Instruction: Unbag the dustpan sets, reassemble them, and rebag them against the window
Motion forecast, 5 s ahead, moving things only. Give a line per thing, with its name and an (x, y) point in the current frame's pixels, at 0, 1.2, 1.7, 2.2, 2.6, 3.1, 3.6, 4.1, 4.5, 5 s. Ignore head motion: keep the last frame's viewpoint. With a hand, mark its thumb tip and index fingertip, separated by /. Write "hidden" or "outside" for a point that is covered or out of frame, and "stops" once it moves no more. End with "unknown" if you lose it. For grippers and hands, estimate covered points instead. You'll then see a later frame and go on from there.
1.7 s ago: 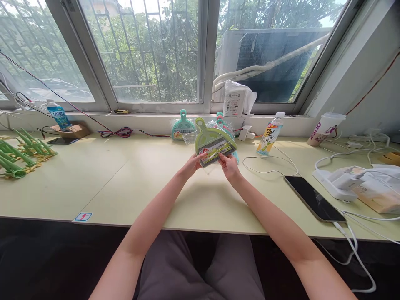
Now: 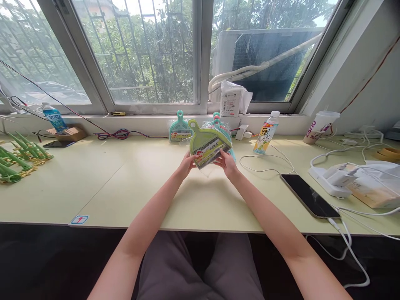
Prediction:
green dustpan set in clear bag: (209, 145) (194, 154) (191, 154) (193, 155) (196, 155) (197, 154) (198, 153) (199, 151) (200, 154) (204, 148)
left hand: (199, 156)/(199, 150) (184, 153)/(186, 153) unknown
right hand: (219, 148)/(217, 150) (213, 162)/(208, 164) (210, 166)/(207, 166) (213, 161)/(212, 162) (215, 156)/(217, 159) (216, 154)/(217, 156) (217, 153)/(217, 158) (217, 154)/(215, 155) (213, 159)/(212, 154) (217, 155)/(218, 152)

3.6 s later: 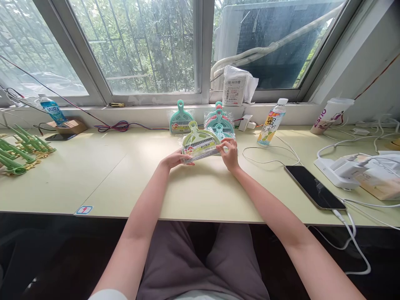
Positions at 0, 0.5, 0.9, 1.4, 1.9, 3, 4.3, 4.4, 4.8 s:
green dustpan set in clear bag: (199, 144) (200, 142) (201, 145) (206, 139) (204, 140) (176, 133) (182, 123) stops
left hand: (193, 158)/(195, 151) (192, 160)/(196, 151) (194, 157)/(197, 151) (197, 155)/(193, 140) (191, 148)/(190, 144) (168, 143)/(164, 139) (174, 130)/(169, 123) (176, 131)/(176, 124) (183, 135)/(184, 132)
right hand: (219, 145)/(219, 149) (219, 145)/(217, 146) (215, 150)/(214, 145) (219, 146)/(220, 143) (215, 148)/(218, 145) (209, 158)/(206, 148) (229, 152)/(237, 142) stops

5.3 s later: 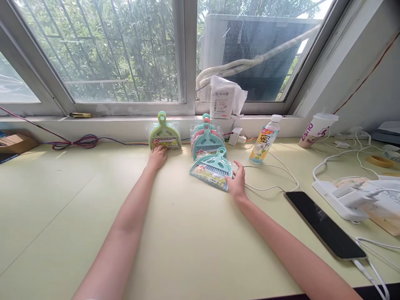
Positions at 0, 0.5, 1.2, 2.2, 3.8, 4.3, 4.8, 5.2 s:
teal dustpan: (212, 169) (219, 166) (181, 208) (178, 232) (179, 219) outside (171, 217) (174, 220)
small teal hand brush: (215, 167) (216, 161) (186, 168) (193, 170) (187, 178) (202, 193) (230, 186) (221, 198)
colorful paper label card: (210, 175) (213, 174) (192, 179) (203, 180) hidden (267, 184) stops
clear plastic bag: (212, 169) (218, 165) (188, 182) (192, 184) (107, 189) stops
left hand: (166, 155)/(168, 149) (163, 154)/(165, 150) (177, 171)/(176, 171) (175, 174)/(184, 175) (174, 170)/(179, 173) (195, 179)/(202, 184) (167, 174)/(170, 180) (163, 176)/(166, 177)
right hand: (227, 175)/(234, 162) (232, 174)/(236, 161) (199, 193)/(195, 195) (205, 179)/(210, 173) unknown

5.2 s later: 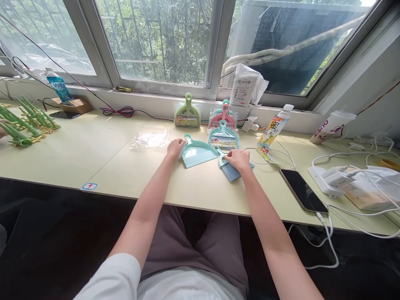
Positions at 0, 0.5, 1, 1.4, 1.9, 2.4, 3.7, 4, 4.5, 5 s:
teal dustpan: (198, 152) (204, 157) (225, 167) (224, 167) (223, 166) (223, 166) hidden (201, 139) stops
small teal hand brush: (226, 165) (226, 161) (223, 167) (222, 167) (223, 166) (223, 166) hidden (201, 139) stops
colorful paper label card: (265, 154) (265, 154) (265, 154) (265, 154) (265, 154) (265, 154) (255, 151) (255, 154) (255, 154) (254, 147)
left hand: (185, 142)/(186, 144) (193, 147)/(192, 150) (206, 156)/(210, 152) (206, 156)/(210, 158) stops
right hand: (226, 156)/(228, 158) (223, 151)/(226, 151) (216, 159)/(219, 159) (214, 158)/(217, 158) (214, 159)/(217, 158) (213, 160)/(216, 159) (257, 157)/(255, 156) (256, 155)/(256, 154) (253, 157)/(256, 153) (251, 146)/(252, 145)

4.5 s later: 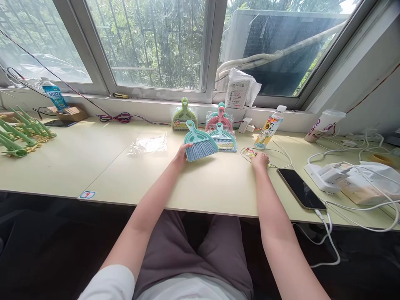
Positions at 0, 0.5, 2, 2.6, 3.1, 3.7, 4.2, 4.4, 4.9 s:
teal dustpan: (199, 143) (201, 144) (205, 145) (207, 145) (207, 144) (210, 145) (211, 146) (210, 147) (208, 149)
small teal hand brush: (199, 143) (201, 144) (205, 143) (206, 143) (206, 143) (210, 143) (210, 144) (210, 145) (207, 147)
colorful paper label card: (252, 155) (251, 148) (207, 152) (209, 152) (209, 151) (213, 149) (214, 151) (213, 152) (211, 153)
clear plastic bag: (148, 144) (148, 144) (148, 144) (148, 144) (148, 144) (148, 144) (162, 149) (167, 148) (166, 147)
left hand: (193, 144)/(193, 142) (195, 146)/(194, 143) (203, 151)/(202, 140) (203, 149)/(202, 141) (201, 148)/(201, 140) (172, 146)/(169, 137) (176, 151)/(182, 146) (179, 154)/(186, 151) (177, 151)/(177, 147)
right hand: (251, 157)/(254, 154) (248, 147)/(249, 146) (212, 151)/(217, 141) (212, 152)/(223, 139) (211, 150)/(212, 149) (214, 151)/(216, 145) (214, 151)/(217, 149) stops

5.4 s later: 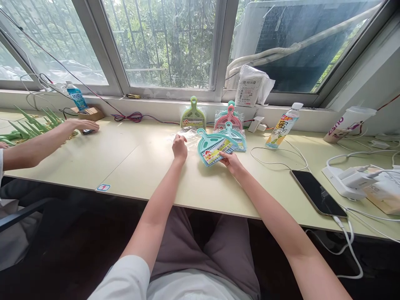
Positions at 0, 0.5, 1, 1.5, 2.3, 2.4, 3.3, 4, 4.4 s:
teal dustpan: (214, 148) (214, 150) (214, 147) (215, 143) (217, 140) (219, 139) (221, 137) (219, 140) (223, 138)
small teal hand brush: (213, 146) (213, 148) (214, 146) (214, 142) (216, 139) (217, 137) (220, 136) (218, 138) (222, 136)
colorful paper label card: (217, 152) (218, 153) (217, 151) (219, 149) (220, 145) (222, 145) (225, 143) stops
clear plastic bag: (186, 135) (186, 130) (195, 128) (193, 121) (203, 127) (204, 126) (208, 125) (210, 129) (215, 131)
left hand: (179, 144)/(187, 142) (179, 141)/(187, 138) (193, 139)/(198, 137) (187, 129)/(191, 128) (207, 142)/(213, 144) (208, 142)/(215, 144) (206, 141)/(216, 141) (211, 140)/(215, 137) (218, 149)/(213, 134)
right hand: (219, 152)/(220, 149) (218, 153)/(219, 151) (219, 151)/(220, 148) (221, 149)/(221, 145) (223, 146)/(224, 140) (224, 146)/(225, 139) (226, 143)/(228, 138) (224, 145)/(226, 142) (226, 145)/(229, 141)

